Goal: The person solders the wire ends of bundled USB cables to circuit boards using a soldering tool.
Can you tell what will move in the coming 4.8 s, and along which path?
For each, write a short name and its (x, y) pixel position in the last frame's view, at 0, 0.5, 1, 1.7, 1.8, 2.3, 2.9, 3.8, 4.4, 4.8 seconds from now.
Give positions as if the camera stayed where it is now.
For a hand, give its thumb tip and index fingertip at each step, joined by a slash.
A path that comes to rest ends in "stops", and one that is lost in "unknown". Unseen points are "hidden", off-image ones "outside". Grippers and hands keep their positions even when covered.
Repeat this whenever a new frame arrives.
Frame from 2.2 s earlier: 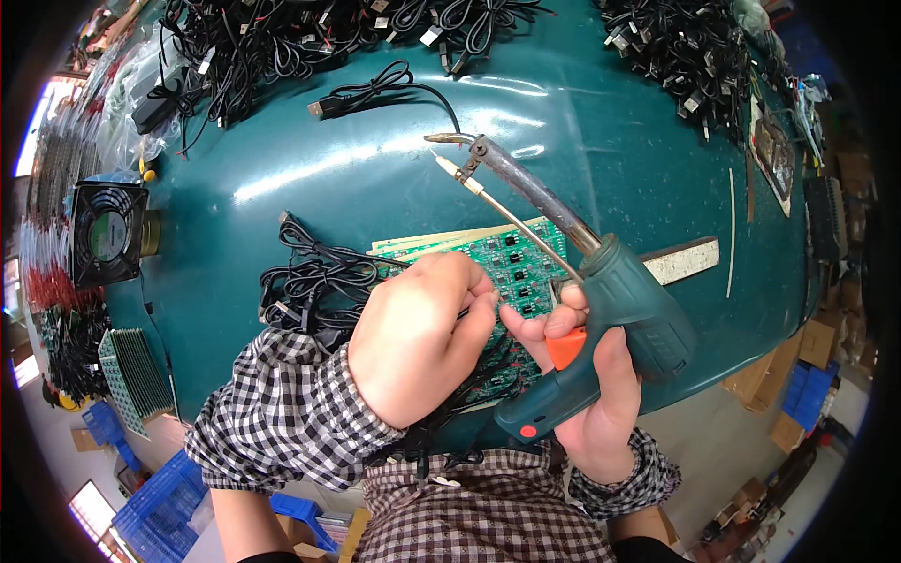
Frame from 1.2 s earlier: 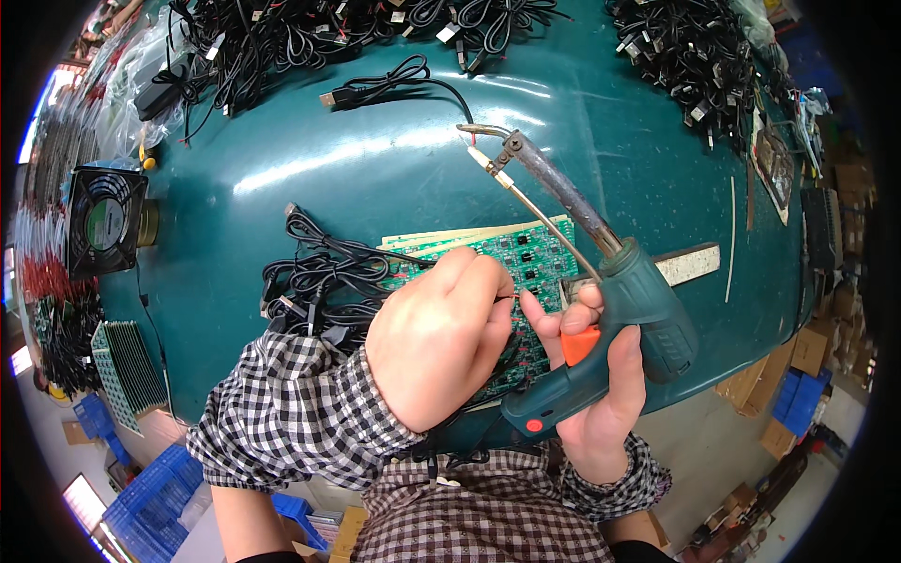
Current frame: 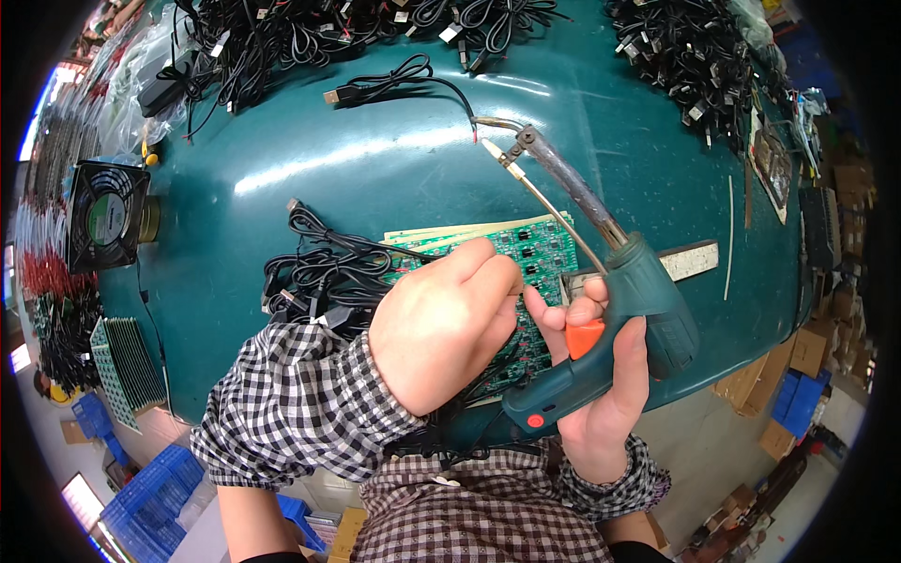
green soldering gun with orange trigger: (633, 289) (632, 287) (632, 287) (636, 281) (648, 285) (714, 319) (678, 405) (655, 410) (661, 411) (700, 384)
left hand: (500, 301)/(505, 292) (497, 302)/(498, 291) (499, 301)/(498, 292) (498, 301)/(500, 290) (495, 304)/(497, 293) (495, 306)/(492, 301) stops
right hand: (640, 323)/(594, 278) (641, 323)/(590, 281) (639, 323)/(589, 279) (653, 306)/(593, 273) (669, 314)/(605, 280) (724, 358)/(674, 313) (660, 446)/(637, 409) (612, 453)/(622, 404) (609, 453)/(621, 409) (689, 417)/(666, 363)

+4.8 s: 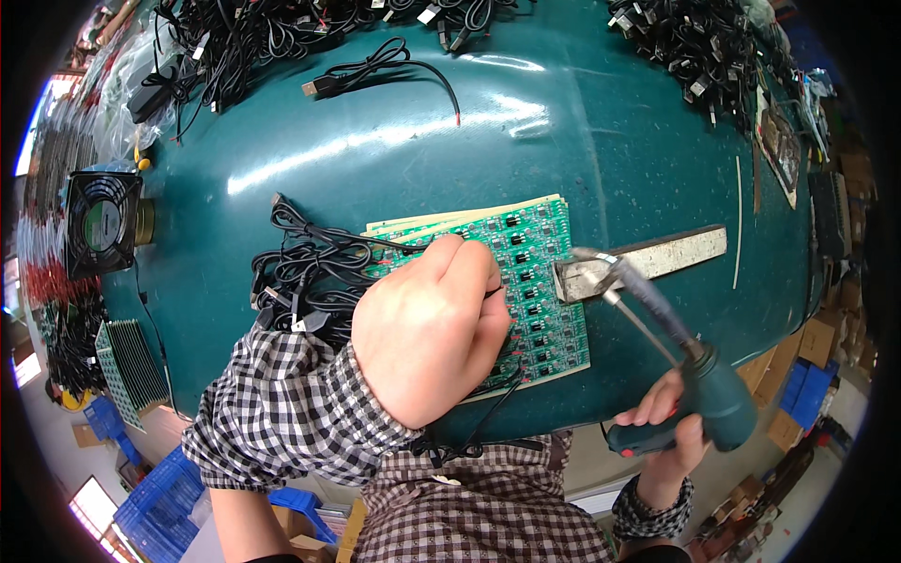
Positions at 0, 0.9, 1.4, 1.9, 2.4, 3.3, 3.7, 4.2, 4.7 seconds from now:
green soldering gun with orange trigger: (707, 380) (743, 311) (740, 307) (749, 299) (746, 298) (740, 295) (740, 303) (705, 312) (711, 298)
bundled black USB cable: (372, 68) (372, 68) (372, 68) (372, 68) (372, 68) (368, 75) (413, 101) (555, 376) (568, 391)
left hand: (481, 297)/(476, 293) (437, 350)/(471, 297) (447, 373)/(457, 319) (550, 313)/(552, 272) (582, 256)/(578, 216) (352, 115)/(366, 65) (409, 108)/(403, 96) (523, 404)/(517, 391) (570, 419)/(559, 407)
right hand: (694, 417)/(672, 356) (751, 334)/(715, 300) (747, 329)/(714, 297) (744, 305)/(718, 280) (754, 289)/(729, 259) (744, 312)/(721, 282) (746, 318)/(721, 291) (594, 374)/(638, 290) (602, 369)/(652, 279)

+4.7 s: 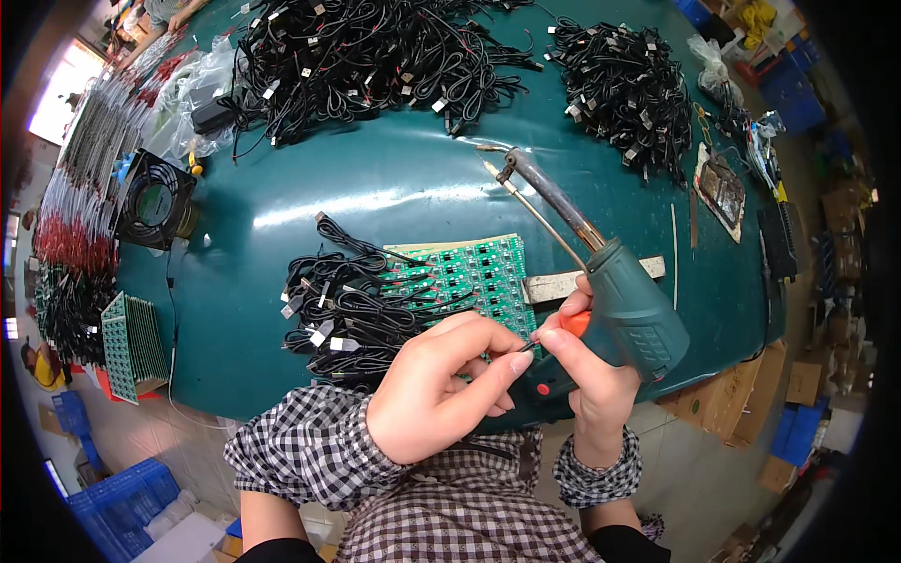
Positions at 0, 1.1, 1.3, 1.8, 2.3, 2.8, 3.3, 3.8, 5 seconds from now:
green soldering gun with orange trigger: (619, 284) (622, 334) (628, 327) (619, 299) (619, 302) (636, 291) (639, 313) (643, 350) (622, 365)
bundled black USB cable: (518, 349) (524, 351) (526, 351) (536, 365) (517, 391) (460, 273) (456, 279) (459, 279) hidden
left hand: (520, 368)/(514, 365) (513, 357)/(509, 358) (515, 361)/(514, 362) (522, 374)/(523, 367) (488, 401)/(498, 392) (447, 275)/(446, 265) (457, 281)/(446, 274) stops
right hand: (544, 338)/(575, 276) (534, 364)/(572, 309) (542, 366)/(575, 309) (554, 348)/(579, 294) (549, 357)/(577, 295) (577, 341)/(597, 289) (614, 353)/(608, 310) (622, 378)/(611, 337) (600, 393)/(594, 356)

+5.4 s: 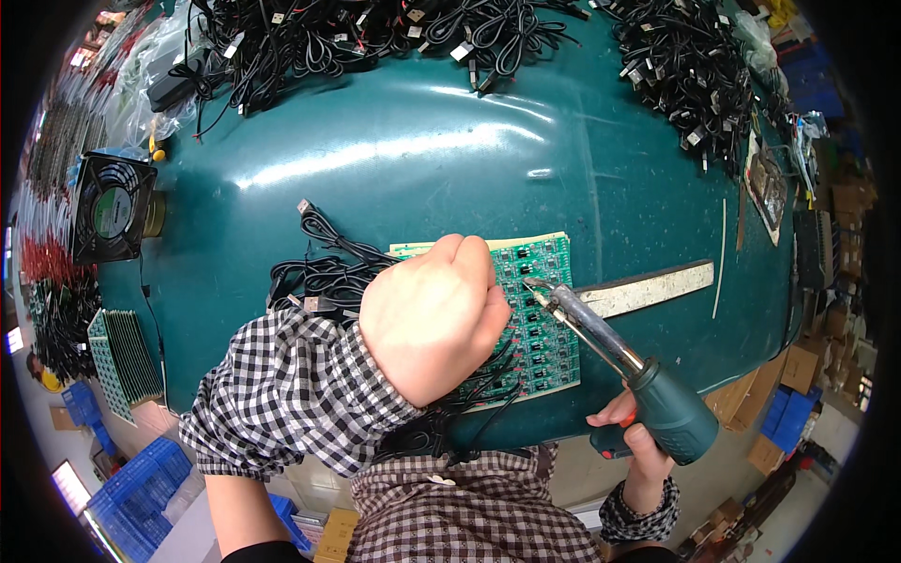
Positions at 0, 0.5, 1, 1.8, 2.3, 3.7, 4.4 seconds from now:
bundled black USB cable: hidden hidden hidden hidden (484, 292) (503, 292) (503, 293)
right hand: (625, 430)/(623, 376) (614, 433)/(615, 382) (614, 428)/(613, 392) (600, 438)/(623, 379) (618, 433)/(622, 376) (629, 435)/(626, 377) (607, 441)/(621, 390)

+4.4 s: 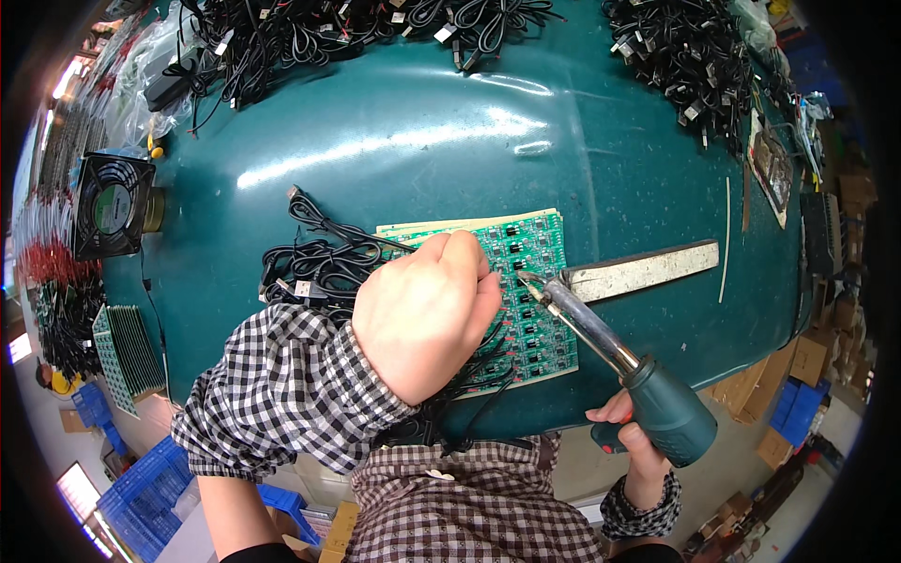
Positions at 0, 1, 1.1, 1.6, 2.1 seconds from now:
right hand: (608, 432)/(623, 378) (592, 435)/(615, 379) stops

